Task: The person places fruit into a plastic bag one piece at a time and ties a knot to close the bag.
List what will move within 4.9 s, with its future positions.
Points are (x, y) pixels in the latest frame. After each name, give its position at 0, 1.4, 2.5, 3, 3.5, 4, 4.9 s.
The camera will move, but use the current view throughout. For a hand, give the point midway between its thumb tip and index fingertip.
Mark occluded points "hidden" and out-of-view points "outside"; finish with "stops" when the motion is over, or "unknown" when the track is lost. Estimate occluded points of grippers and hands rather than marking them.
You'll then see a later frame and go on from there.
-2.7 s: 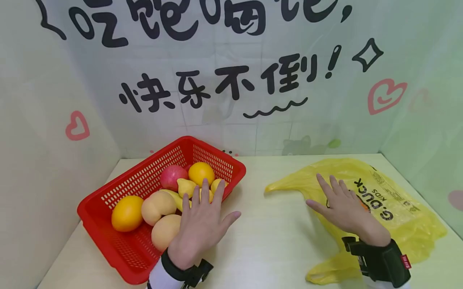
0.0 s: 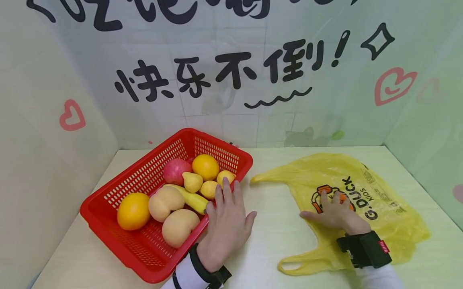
yellow plastic bag: (346, 207) (331, 209) (323, 206) (318, 200) (318, 200) (321, 201) (324, 206)
left hand: (244, 196) (275, 219) (288, 231) (281, 218) (279, 214) (275, 218) (270, 222)
right hand: (307, 199) (296, 196) (311, 192) (331, 180) (344, 179) (351, 178) (375, 163)

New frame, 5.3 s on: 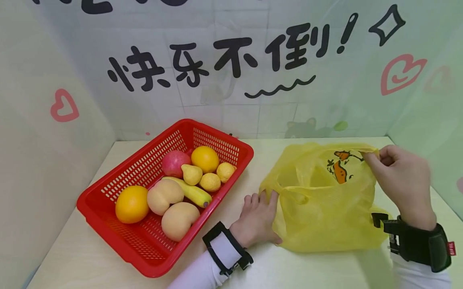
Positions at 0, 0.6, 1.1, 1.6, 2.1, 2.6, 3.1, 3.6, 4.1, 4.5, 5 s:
yellow plastic bag: (323, 198) (318, 199) (318, 199) (315, 199) (314, 199) stops
left hand: (275, 215) (287, 213) (285, 214) (264, 206) (220, 170) (218, 164) (227, 171) (223, 177) (224, 178) (227, 177) (229, 176)
right hand: (362, 160) (348, 168) (348, 169) (345, 169) (343, 170) (344, 170) (342, 171) (340, 171) stops

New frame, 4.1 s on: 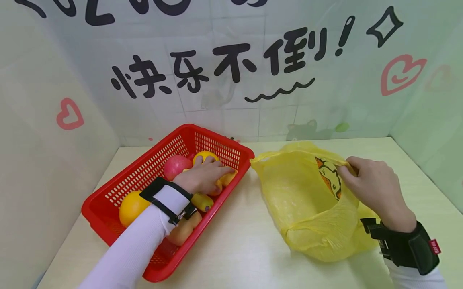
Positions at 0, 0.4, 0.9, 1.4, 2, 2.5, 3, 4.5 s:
small yellow pear: (229, 177) (228, 177) (229, 177) (229, 176) (229, 154) (260, 167) (286, 175) (318, 187)
left hand: (225, 181) (229, 180) (231, 180) (229, 177) (229, 154) (258, 166) (280, 177) (309, 191)

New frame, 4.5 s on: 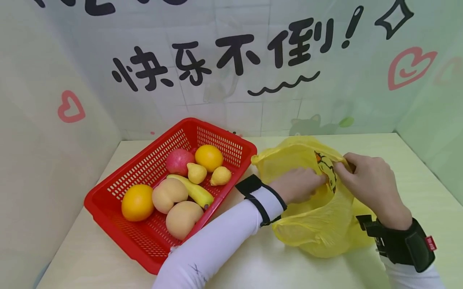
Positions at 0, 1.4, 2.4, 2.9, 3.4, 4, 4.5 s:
left hand: (311, 187) (314, 190) (290, 174) (245, 147) (215, 150) (214, 158) (214, 157)

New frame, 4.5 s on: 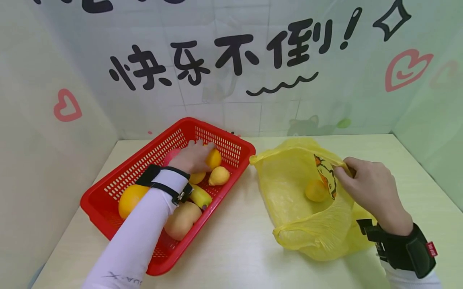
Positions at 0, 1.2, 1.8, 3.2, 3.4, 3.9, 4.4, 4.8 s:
orange: (211, 158) (213, 159) (214, 154) (272, 163) (280, 169) (293, 174) (308, 181) (310, 179)
left hand: (212, 157) (216, 156) (216, 150) (269, 162) (277, 169) (288, 176) (299, 184) (303, 179)

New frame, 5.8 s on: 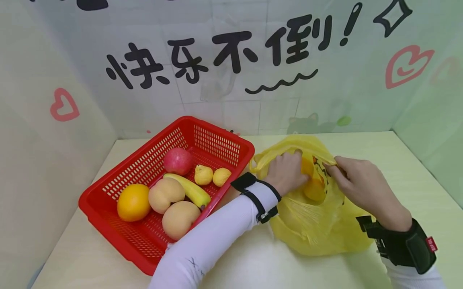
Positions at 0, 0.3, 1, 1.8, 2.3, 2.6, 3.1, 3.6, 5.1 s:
left hand: (298, 166) (299, 166) (301, 168) (298, 169) (299, 172) (297, 174) (289, 163) (254, 147) (200, 201)

